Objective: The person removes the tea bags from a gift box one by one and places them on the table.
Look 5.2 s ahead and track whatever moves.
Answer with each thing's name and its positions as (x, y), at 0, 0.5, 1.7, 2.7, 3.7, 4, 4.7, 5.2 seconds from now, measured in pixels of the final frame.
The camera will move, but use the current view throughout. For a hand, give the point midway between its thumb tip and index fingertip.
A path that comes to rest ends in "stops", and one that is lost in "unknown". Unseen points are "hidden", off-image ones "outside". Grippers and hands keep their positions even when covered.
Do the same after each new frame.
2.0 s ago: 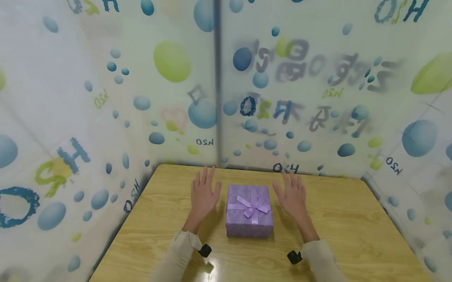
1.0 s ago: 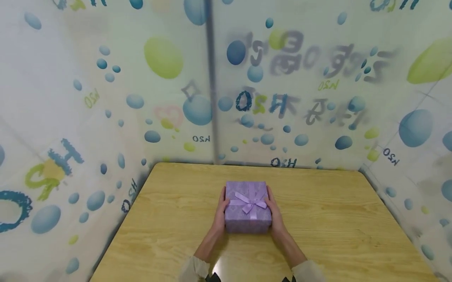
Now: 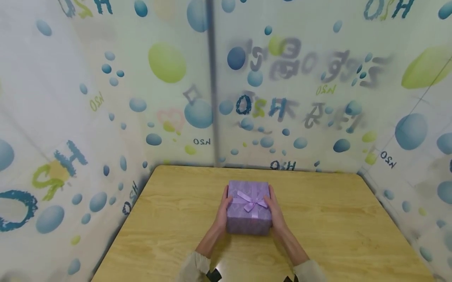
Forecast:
purple gift box lid with bow: (249, 201) (250, 197) (209, 192) (190, 209) (188, 203) stops
right hand: (264, 190) (266, 183) (226, 180) (204, 199) (199, 198) (197, 198) (191, 196) (206, 193)

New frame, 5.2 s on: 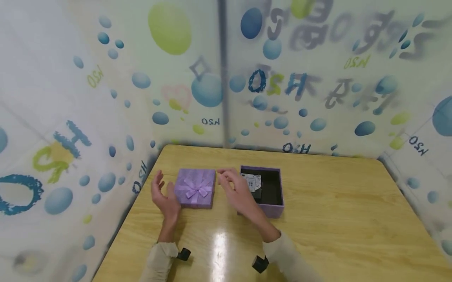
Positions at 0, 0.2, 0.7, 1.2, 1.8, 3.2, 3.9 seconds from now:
tea bag with white label: (253, 185) (253, 185) (253, 185) (253, 185) (251, 184) (246, 178) (249, 174)
left hand: (161, 177) (174, 177) (217, 163) (237, 176) stops
right hand: (215, 180) (236, 170) (271, 165) (263, 172) (254, 188) (245, 179) (249, 174)

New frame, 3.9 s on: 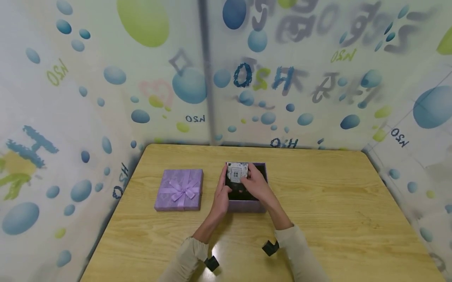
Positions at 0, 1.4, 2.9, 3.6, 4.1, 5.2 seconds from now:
tea bag with white label: (237, 175) (258, 164) (282, 165) (283, 168) (282, 171) (280, 171)
right hand: (237, 173) (261, 160) (284, 159) (286, 164) (284, 168) (285, 169)

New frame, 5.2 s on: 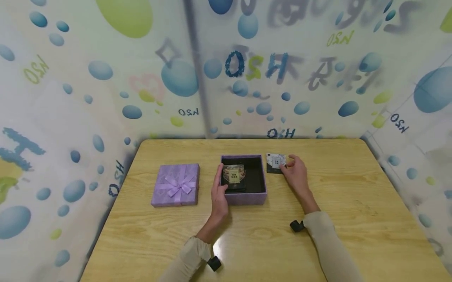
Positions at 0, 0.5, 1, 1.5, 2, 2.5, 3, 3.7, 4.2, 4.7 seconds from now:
right hand: (282, 161) (285, 156) (273, 165) (278, 157) (255, 159) (237, 168) (234, 175) (234, 171) (232, 171) (228, 169)

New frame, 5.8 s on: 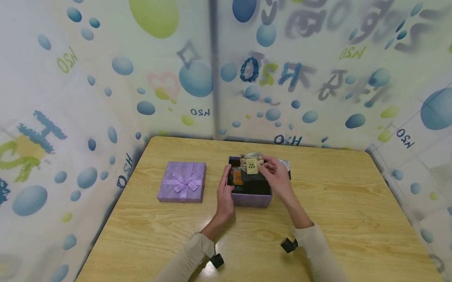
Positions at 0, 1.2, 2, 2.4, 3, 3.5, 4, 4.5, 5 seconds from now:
tea bag with pale yellow label: (251, 167) (294, 157) (303, 164) (305, 167) stops
right hand: (257, 161) (299, 153) (307, 161) (308, 165) (310, 169) (310, 170) (311, 170) (314, 168) (299, 161)

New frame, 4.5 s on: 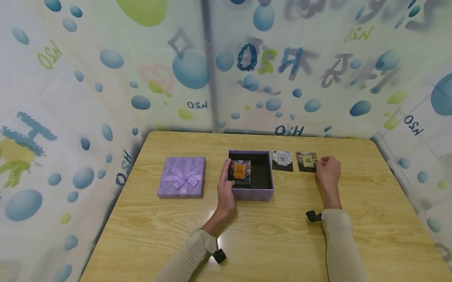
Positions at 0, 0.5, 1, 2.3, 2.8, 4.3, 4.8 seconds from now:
tea bag with orange label: (240, 172) (240, 172) (240, 172) (239, 173) (238, 173) (240, 162) (251, 156)
right hand: (317, 160) (301, 153) (269, 158) (244, 177) (243, 177) (245, 158) (257, 152)

